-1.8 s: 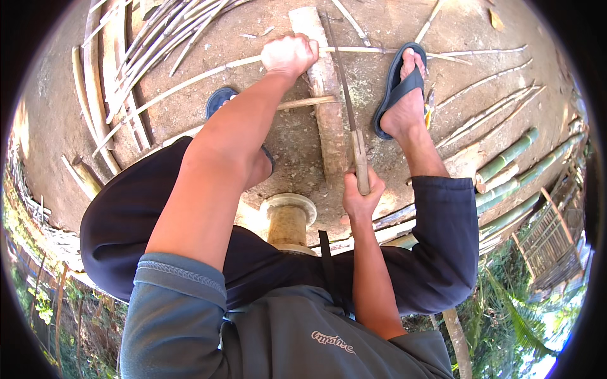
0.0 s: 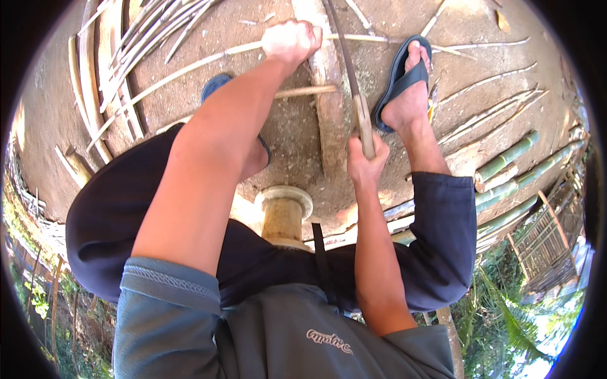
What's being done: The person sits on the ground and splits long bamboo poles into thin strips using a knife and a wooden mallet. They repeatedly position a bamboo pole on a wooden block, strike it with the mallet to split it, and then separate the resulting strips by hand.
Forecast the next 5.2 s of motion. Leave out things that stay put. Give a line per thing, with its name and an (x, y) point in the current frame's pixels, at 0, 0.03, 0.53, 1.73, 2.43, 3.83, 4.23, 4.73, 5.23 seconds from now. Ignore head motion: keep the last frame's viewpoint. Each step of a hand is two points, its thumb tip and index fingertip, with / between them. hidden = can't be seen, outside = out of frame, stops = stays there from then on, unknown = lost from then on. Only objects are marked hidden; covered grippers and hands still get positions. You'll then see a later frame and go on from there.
hand saw with wooden handle: (357, 93) (356, 95) (360, 128) (366, 119) (366, 120) (354, 104) (355, 103) (352, 108) (351, 90)
right hand: (355, 143)/(353, 143) (353, 139)/(351, 140) (359, 175)/(357, 178) (367, 174)/(366, 174) (368, 175)/(367, 177) (354, 154)/(353, 155) (355, 148)/(354, 150) (352, 148)/(350, 150) (351, 133)/(351, 135)

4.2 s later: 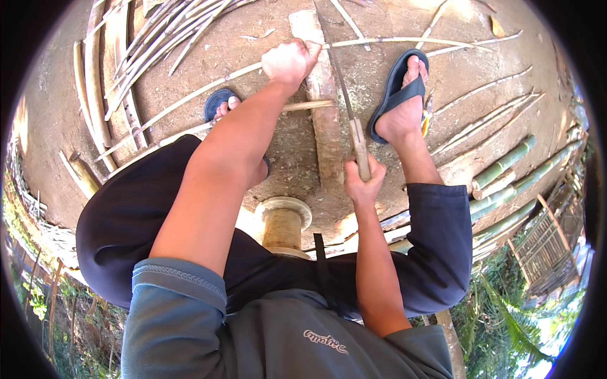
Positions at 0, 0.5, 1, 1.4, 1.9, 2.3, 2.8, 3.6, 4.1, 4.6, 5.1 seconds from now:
hand saw with wooden handle: (351, 116) (347, 121) (347, 103) (350, 121) (346, 129) (386, 121) (521, 203) hidden hidden hidden hidden
thin yellowish bamboo stick: (243, 70) (241, 72) (243, 67) (242, 67) (240, 73) (244, 68) (259, 44) hidden (24, 257) (24, 250) hidden
left hand: (312, 46)/(299, 54) (307, 44)/(296, 54) (309, 43)/(298, 51) (311, 42)/(298, 52) (305, 45)/(293, 54) (311, 42)/(297, 52) (311, 19)/(291, 31) unknown
right hand: (351, 159)/(350, 161) (348, 160)/(346, 162) (347, 145)/(347, 147) (350, 164)/(349, 164) (346, 169)/(345, 170) (372, 170)/(370, 166) (504, 234)/(506, 228) unknown

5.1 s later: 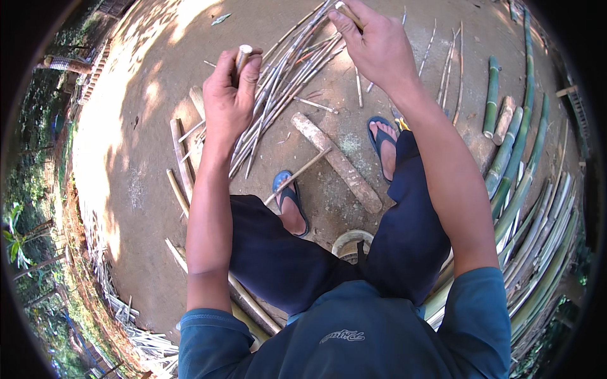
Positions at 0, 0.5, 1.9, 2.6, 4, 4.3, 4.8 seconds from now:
thin yellowish bamboo stick: (241, 62) (296, 140) (170, 29) (216, 67) (292, 29) (291, 26) (267, 29)
short thin bamboo offcut: (353, 16) (488, 121) (482, 169) stops
brownish bamboo stick with dark nodes: (291, 178) (291, 178) (223, 22) (258, 49) (302, 22) (300, 25) (273, 35)
left hand: (259, 60)/(257, 55) (306, 139)/(304, 137) unknown
right hand: (332, 18)/(345, 17) (487, 57)/(488, 57) (268, 93)/(281, 49) (279, 90)/(291, 84) (321, 87)/(321, 80) (320, 86)/(320, 78) (305, 91)/(307, 80)

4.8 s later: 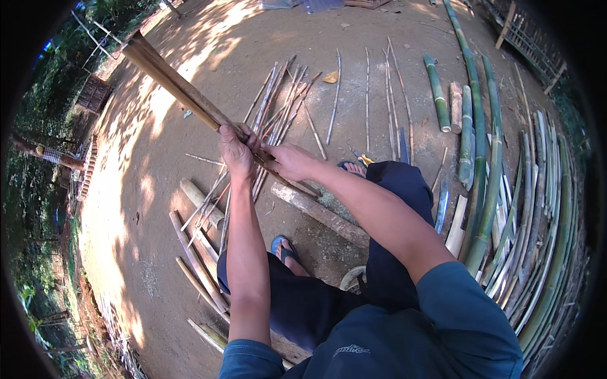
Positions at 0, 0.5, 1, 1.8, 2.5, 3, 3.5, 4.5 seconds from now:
thin yellowish bamboo stick: (223, 128) (216, 172) (275, 113) (225, 183) (226, 200) (227, 182) (224, 161) (202, 170)
brownish bamboo stick with dark nodes: (232, 126) (227, 162) (288, 108) (424, 97) (329, 137) stops
long reddish-tipped bamboo stick: (405, 97) (405, 97) (405, 97) (405, 97) (413, 107) (412, 79) (342, 26) (204, 154)
left hand: (219, 127)/(246, 131) (131, 206)/(148, 185) (221, 133)/(234, 127) (169, 156)/(170, 152) (171, 172)/(174, 170) (174, 167)/(180, 167) (186, 152)/(190, 152) (180, 161)/(180, 152)
right hand: (268, 164)/(268, 154) (289, 156)/(297, 142) (352, 162)/(361, 168) (431, 162)/(435, 162) (416, 161)/(420, 163) (437, 143)/(436, 152) (401, 75)/(397, 82) (262, 171)/(272, 173)

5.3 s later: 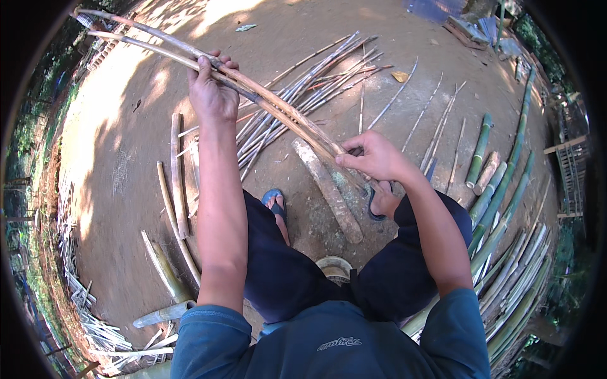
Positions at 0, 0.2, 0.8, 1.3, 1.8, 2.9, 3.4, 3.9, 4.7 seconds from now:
thin yellowish bamboo stick: (237, 90) (220, 92) (205, 96) (198, 101) (226, 94) (234, 124) (286, 140) (292, 133) (294, 129)
long reddish-tipped bamboo stick: (249, 83) (234, 87) (224, 96) (213, 104) (222, 83) (230, 116) (291, 129) (299, 124) (299, 122)
left hand: (198, 60)/(206, 54) (173, 72)/(179, 65) (153, 88)/(164, 81) (159, 95)/(155, 91) (206, 81)/(229, 73) (116, 139)/(133, 121) (107, 162)/(119, 153) (110, 163)/(120, 160) (113, 160)/(122, 159)
right hand: (340, 161)/(342, 158) (357, 158)/(353, 151) (358, 144)/(356, 150) (341, 157)/(358, 113) (363, 157)/(366, 148) (431, 162)/(435, 152) (452, 133)/(441, 141) (453, 123)/(439, 125) (455, 123)/(439, 116)

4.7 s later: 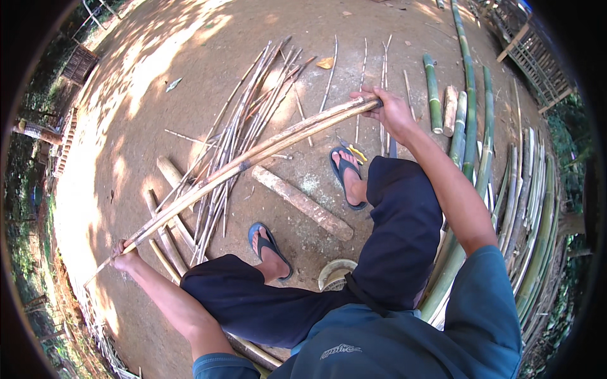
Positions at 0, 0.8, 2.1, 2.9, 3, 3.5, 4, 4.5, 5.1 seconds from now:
hand saw with wooden handle: (393, 147) (393, 147) (393, 147) (393, 147) (393, 147) (380, 149) (439, 113) (302, 179) (287, 186)
thin yellowish bamboo stick: (232, 171) (203, 193) (70, 196) (247, 218) (247, 220) (249, 229) stops
long reddish-tipped bamboo stick: (232, 165) (200, 189) (69, 189) (288, 176) (288, 178) (286, 189) (284, 189) (282, 192) (278, 196)
left hand: (108, 258)/(115, 255) (108, 256)/(113, 243) (38, 122)/(53, 129) (285, 183)/(276, 187) (285, 185)/(276, 190) (283, 198)/(276, 197) (286, 198)/(277, 195) stops
right hand: (378, 86)/(362, 88) (377, 96)/(375, 105) (400, 160)/(402, 164) (414, 221)/(420, 216) (416, 222)/(422, 216) (435, 217)/(441, 211) (487, 170)/(492, 162) (338, 217)/(343, 218) (325, 217)/(333, 220)

